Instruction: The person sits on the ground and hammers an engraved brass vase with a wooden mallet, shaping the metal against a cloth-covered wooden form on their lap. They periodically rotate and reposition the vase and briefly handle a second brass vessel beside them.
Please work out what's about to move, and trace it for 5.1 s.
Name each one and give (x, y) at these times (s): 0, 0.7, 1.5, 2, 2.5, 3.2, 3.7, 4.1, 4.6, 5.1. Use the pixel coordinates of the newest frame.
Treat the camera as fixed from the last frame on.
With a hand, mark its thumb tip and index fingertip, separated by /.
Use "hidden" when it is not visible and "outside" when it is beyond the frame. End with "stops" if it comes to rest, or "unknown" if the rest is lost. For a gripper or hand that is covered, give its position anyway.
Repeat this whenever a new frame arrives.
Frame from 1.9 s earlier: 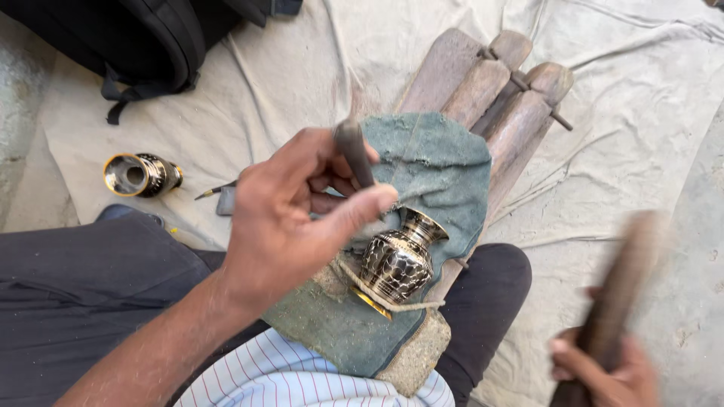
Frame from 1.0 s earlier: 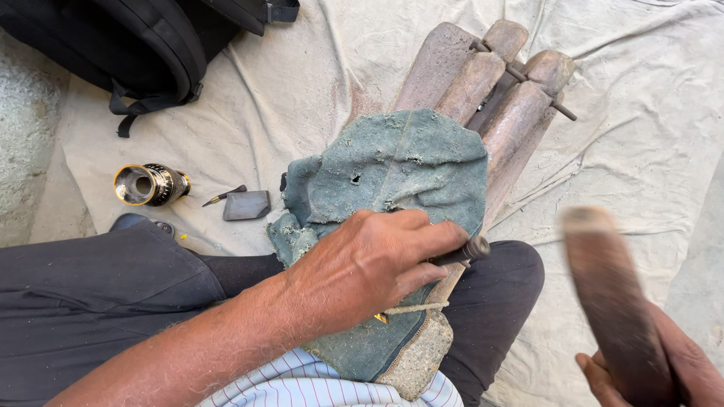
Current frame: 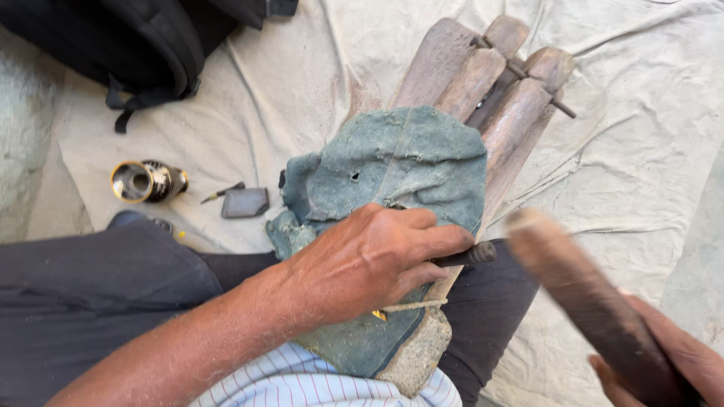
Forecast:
engraved brass vase: (382, 312) (382, 312) (382, 312) (316, 179) (267, 82) (223, 113) stops
engraved brass vase: (149, 182) (149, 182) (149, 182) (149, 182) (149, 182) (135, 169) (196, 197) (459, 349) (525, 389) (535, 373)
wooden mallet stick: (594, 311) (652, 306) (512, 336) (496, 333) (503, 307) (496, 292) hidden hidden hidden hidden
dark metal chisel: (466, 256) (473, 253) (420, 196) (325, 130) (241, 72) hidden hidden hidden hidden hidden
worn green cloth: (390, 192) (390, 192) (390, 192) (390, 192) (390, 192) (390, 192) (390, 192) (390, 192) (368, 228) (356, 227)
left hand: (442, 286)/(464, 246) (453, 283)/(468, 247) (423, 230)/(432, 195) (435, 246)/(438, 237) (231, 75)/(218, 62) (148, 183)/(133, 142) (170, 224)/(182, 180) (392, 334)/(421, 287) (308, 183)/(312, 180) (280, 211)/(306, 199)
right hand: (598, 345)/(632, 329) (604, 339)/(634, 339) (480, 366)/(497, 340) (462, 347)/(478, 330) (462, 337)/(482, 320) (450, 318)/(475, 299) (480, 348)/(501, 310) (435, 373)/(465, 313) (504, 392)/(522, 327) (511, 383)/(532, 315)

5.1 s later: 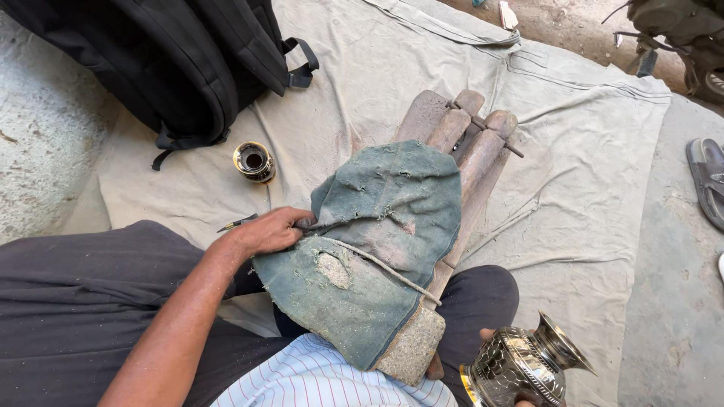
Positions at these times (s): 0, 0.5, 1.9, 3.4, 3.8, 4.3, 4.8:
engraved brass vase: (520, 365) (510, 345) (402, 273) (414, 219) (427, 222) (413, 294) (416, 276)
worn green cloth: (364, 246) (385, 234) (416, 230) (411, 275) (423, 278) (417, 245) (397, 219)
thin rope loop: (382, 266) (407, 281) (402, 313) (427, 259) (431, 261) (406, 326) (331, 239)
left hand: (302, 234)/(322, 226) (375, 263)/(364, 262) (387, 316)/(425, 265) (419, 262)/(432, 187) (423, 270)/(442, 192) (394, 333)/(440, 274) (409, 324)/(436, 255)
right hand: (501, 371)/(513, 318) (504, 364)/(523, 311) (508, 209)/(511, 203) (416, 406)/(417, 384) (345, 290)/(348, 267) (313, 369)/(288, 350) (478, 351)/(476, 336)

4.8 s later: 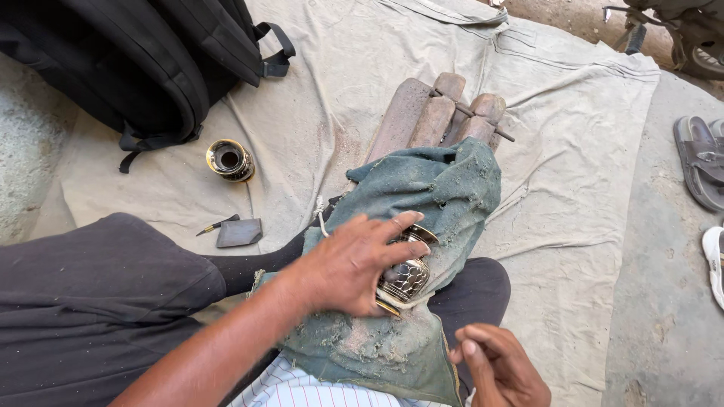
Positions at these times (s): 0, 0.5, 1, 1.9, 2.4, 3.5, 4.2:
wooden mallet stick: hidden hidden hidden (497, 337) (619, 331) (620, 236) (582, 215)
dark metal chisel: hidden hidden hidden (421, 246) (421, 249) (433, 258) (434, 257)
left hand: (399, 324)/(425, 250) (375, 345)/(403, 290) (184, 331)/(192, 286) (414, 272)/(422, 241) (418, 276)/(422, 239) (421, 283)/(432, 245) (421, 282)/(435, 243)
right hand: (471, 345)/(469, 330) (498, 323)/(501, 308) (467, 284)/(479, 263) (471, 348)/(481, 322) (546, 333)/(567, 300) (557, 292)/(565, 256) (532, 293)/(544, 244)

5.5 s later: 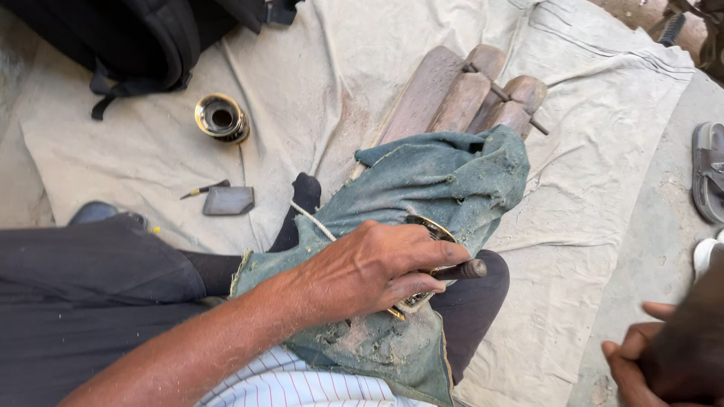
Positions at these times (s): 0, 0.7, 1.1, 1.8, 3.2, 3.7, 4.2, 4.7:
engraved brass vase: (416, 277) (416, 277) (416, 277) (416, 277) (416, 277) (416, 277) (416, 277) (403, 272)
wooden mallet stick: (690, 339) (576, 333) (584, 345) (687, 308) (581, 318) (707, 367) (606, 321) (495, 301)
dark metal chisel: (459, 270) (457, 278) (460, 282) (442, 263) (444, 272) (444, 270) (425, 279) (382, 244)
left hand: (439, 297)/(464, 255) (439, 302)/(474, 262) (435, 305)/(474, 269) (428, 292)/(449, 248) (427, 297)/(456, 258) (426, 296)/(456, 255) (423, 292)/(445, 260) (379, 256)/(393, 222)
right hand: (601, 339)/(630, 319) (601, 360)/(625, 335) (600, 359)/(623, 335) (611, 347)/(636, 322) (625, 345)/(648, 317) (629, 346)/(652, 316) (607, 344)/(635, 318) (423, 335)/(447, 304)

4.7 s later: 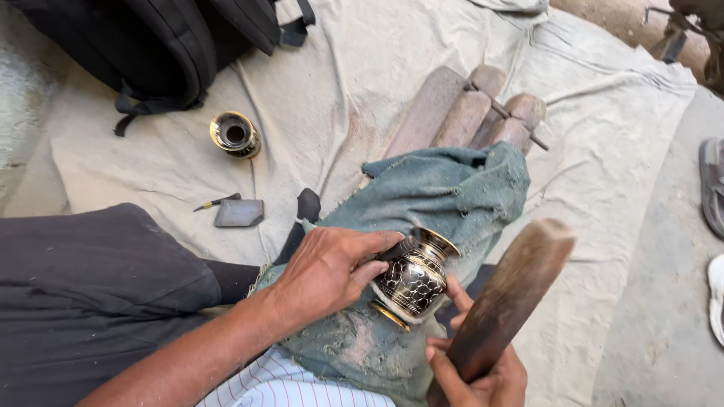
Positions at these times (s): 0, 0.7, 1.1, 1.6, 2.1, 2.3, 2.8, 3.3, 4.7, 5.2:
wooden mallet stick: (503, 311) (665, 330) (600, 313) (572, 339) (635, 338) (638, 336) (578, 354) (657, 354) outside (576, 368)
dark metal chisel: (390, 252) (431, 260) (442, 276) (437, 282) (440, 284) (440, 284) (438, 289) (443, 293) (437, 297) (366, 190)
left hand: (387, 264)/(402, 231) (425, 296)/(437, 251) (427, 302)/(446, 260) (425, 304)/(446, 265) (422, 309)/(450, 266) (425, 308)/(454, 266) (424, 311)/(454, 273) (420, 315)/(458, 280) (411, 318)/(453, 291) (380, 212)/(382, 177)
right hand: (432, 345)/(456, 313) (566, 373)/(599, 337) (619, 352)/(612, 303) (630, 370)/(617, 312) (634, 384)/(609, 323) (627, 382)/(612, 324) (620, 334)/(609, 354) (615, 345)/(610, 359) (628, 382)/(642, 377) (470, 391)/(481, 372)

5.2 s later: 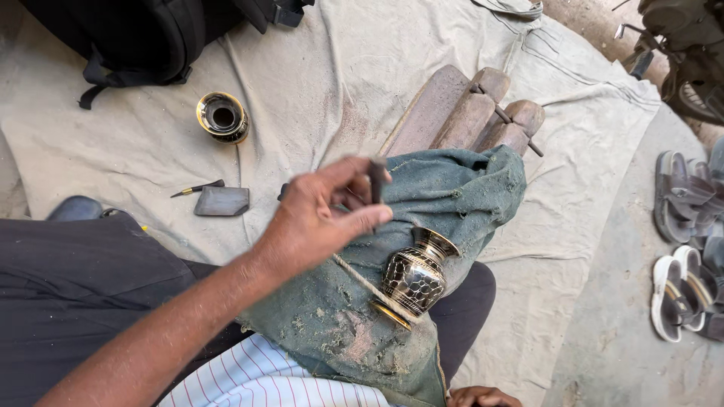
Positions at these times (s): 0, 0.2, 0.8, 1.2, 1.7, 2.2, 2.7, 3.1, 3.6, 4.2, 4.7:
wooden mallet stick: (546, 359) (497, 357) (639, 340) (583, 275) (644, 257) (618, 259) (613, 238) (518, 251) (621, 227) (620, 325) (533, 307)
dark metal chisel: (376, 190) (440, 241) (468, 262) (466, 259) (468, 261) (470, 264) (472, 266) (473, 268) (474, 268) (494, 268) (497, 276)
left hand: (390, 213)/(392, 177) (434, 271)/(447, 230) (458, 285)/(465, 246) (456, 286)/(467, 243) (456, 286)/(467, 247) (456, 288)/(468, 250) (455, 290)/(474, 253) (453, 290)/(481, 254) (455, 294)/(481, 257) (477, 294)/(502, 256) (471, 298)/(495, 266)
right hand: (451, 381)/(461, 363) (431, 364)/(447, 356) (581, 340)/(606, 310) (602, 336)/(601, 296) (592, 335)/(593, 302) (578, 323)/(594, 299) (569, 305)/(591, 274) (549, 318)/(562, 270) (549, 303)/(578, 271) (556, 326)/(576, 321) (517, 361)/(526, 335)

